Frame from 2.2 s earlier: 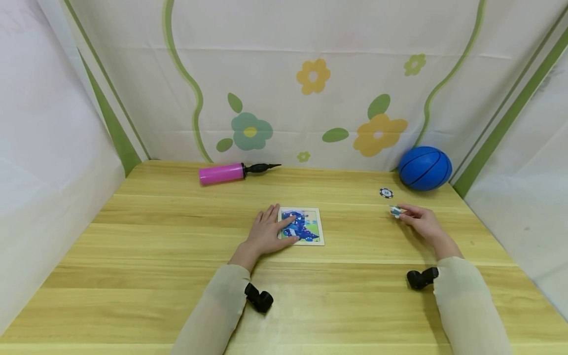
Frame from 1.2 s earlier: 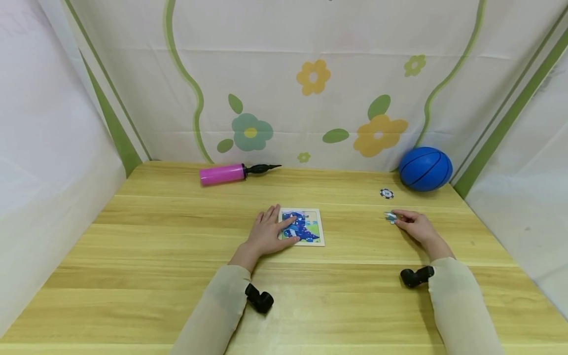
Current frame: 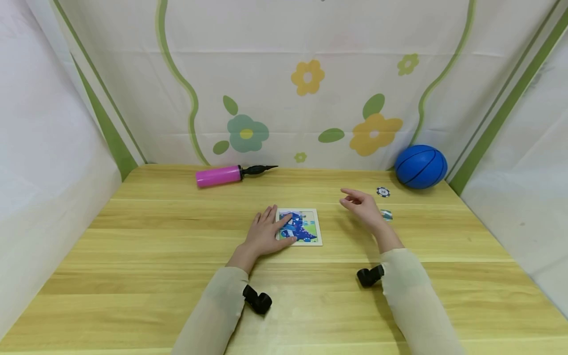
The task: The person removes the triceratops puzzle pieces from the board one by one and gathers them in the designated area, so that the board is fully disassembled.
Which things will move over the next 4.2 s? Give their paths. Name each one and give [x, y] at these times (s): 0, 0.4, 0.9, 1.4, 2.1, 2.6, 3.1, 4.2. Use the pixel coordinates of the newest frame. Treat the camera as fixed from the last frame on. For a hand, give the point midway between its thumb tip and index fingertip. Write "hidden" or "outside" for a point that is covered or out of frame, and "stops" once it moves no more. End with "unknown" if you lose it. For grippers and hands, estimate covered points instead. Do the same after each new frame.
puzzle piece with blue frill and white edge: [298, 216] [298, 216] [298, 216] [298, 216] [298, 216] [297, 214] [297, 213] [313, 208]

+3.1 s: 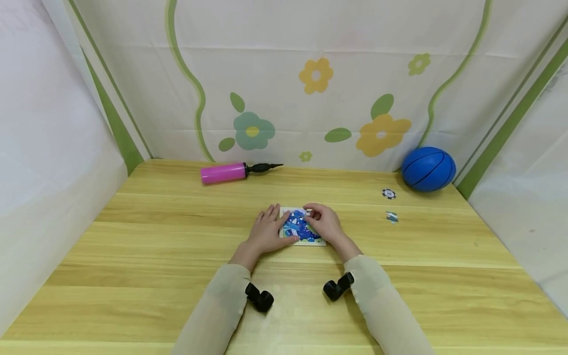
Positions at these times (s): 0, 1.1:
puzzle piece with blue frill and white edge: [302, 213] [318, 209]
right hand: [304, 214] [319, 209]

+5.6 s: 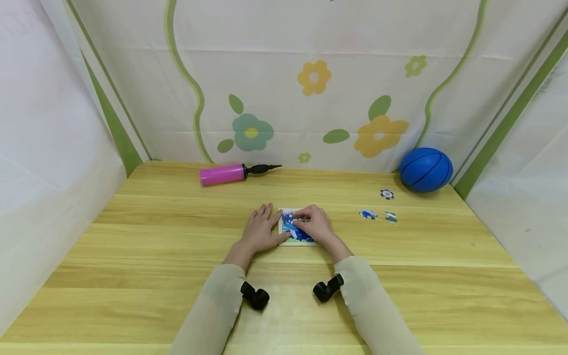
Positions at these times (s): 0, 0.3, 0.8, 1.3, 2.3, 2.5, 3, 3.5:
corner puzzle piece with blue dinosaur head: [288, 216] [288, 216] [288, 216] [288, 216] [289, 216] [289, 215] [300, 206] hidden
right hand: [293, 220] [292, 221] [291, 221] [291, 220] [291, 215] [291, 215] [304, 207] unknown

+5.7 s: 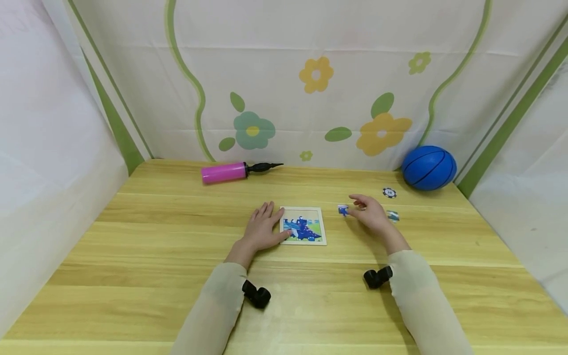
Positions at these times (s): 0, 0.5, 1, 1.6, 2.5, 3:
right hand: [349, 204] [325, 216] [317, 226] [317, 226] [317, 225] [322, 220]

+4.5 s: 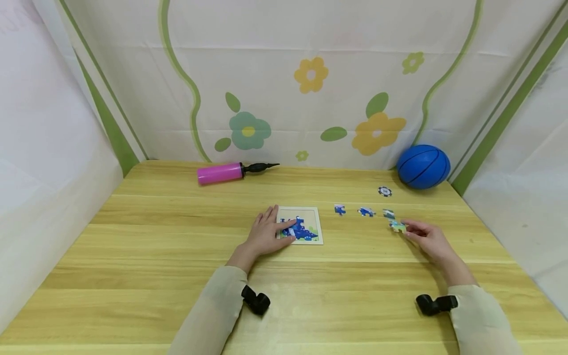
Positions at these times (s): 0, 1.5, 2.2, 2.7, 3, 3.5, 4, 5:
blue dinosaur body puzzle piece: [300, 226] [300, 226] [300, 226] [300, 226] [300, 226] [299, 222] [298, 221] [313, 216]
right hand: [406, 228] [399, 221] [319, 217] [302, 225] [302, 225] [302, 224] [301, 224] [317, 217]

